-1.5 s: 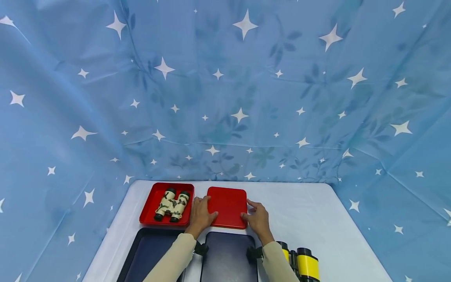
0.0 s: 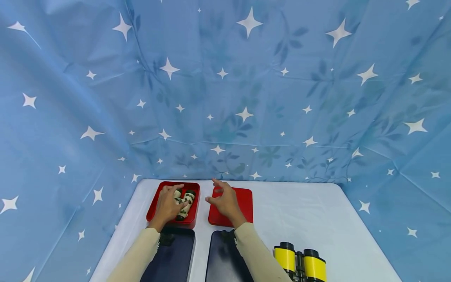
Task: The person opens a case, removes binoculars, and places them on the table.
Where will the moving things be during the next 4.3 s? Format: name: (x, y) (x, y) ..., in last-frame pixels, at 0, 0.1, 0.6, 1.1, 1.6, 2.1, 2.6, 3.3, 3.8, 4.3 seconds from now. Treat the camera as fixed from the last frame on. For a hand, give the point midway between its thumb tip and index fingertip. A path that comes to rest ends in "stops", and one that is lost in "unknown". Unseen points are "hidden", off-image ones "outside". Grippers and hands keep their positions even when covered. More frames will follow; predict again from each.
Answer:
camouflage binoculars: (180, 203) (180, 203) (180, 204) (180, 203) (179, 205) (179, 205) (177, 204) (180, 200) (187, 197) (194, 194)
left hand: (188, 195) (185, 196) (179, 198) (180, 201) (178, 206) (178, 208) (177, 206) (179, 202) (185, 198) (193, 196)
right hand: (212, 188) (208, 189) (199, 191) (192, 194) (187, 199) (187, 202) (184, 205) (186, 200) (192, 198) (200, 195)

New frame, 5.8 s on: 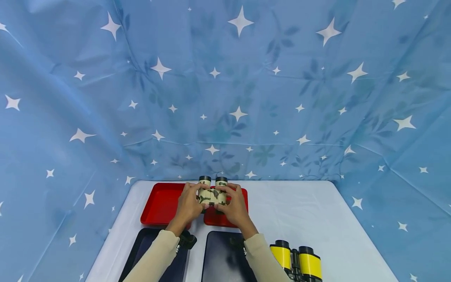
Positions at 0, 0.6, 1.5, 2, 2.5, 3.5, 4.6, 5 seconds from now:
camouflage binoculars: (212, 195) (221, 197) (230, 195) (233, 195) (238, 196) (245, 199) (257, 199) (261, 199)
left hand: (212, 197) (221, 199) (230, 197) (234, 196) (239, 197) (246, 201) (258, 200) (262, 201)
right hand: (218, 197) (227, 199) (236, 197) (240, 196) (246, 197) (253, 200) (265, 200) (269, 201)

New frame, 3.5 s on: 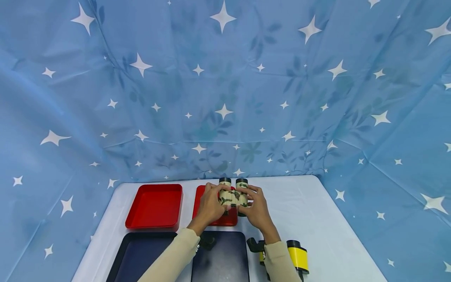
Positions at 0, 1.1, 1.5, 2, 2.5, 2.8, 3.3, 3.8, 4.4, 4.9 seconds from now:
camouflage binoculars: (233, 197) (245, 197) (249, 196) (253, 197) (257, 198) (258, 199) (262, 202) (263, 204) stops
left hand: (234, 199) (246, 198) (250, 199) (254, 199) (258, 200) (259, 202) (263, 204) (265, 206) stops
right hand: (240, 198) (253, 198) (256, 198) (260, 199) (264, 200) (266, 201) (269, 203) (271, 206) stops

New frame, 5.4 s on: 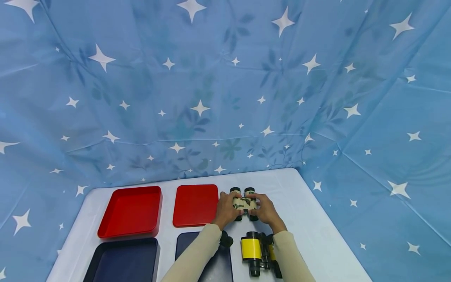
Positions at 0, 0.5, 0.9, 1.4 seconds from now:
left hand: (246, 204) (240, 199) (231, 199) (221, 205)
right hand: (252, 205) (250, 200) (242, 198) (227, 204)

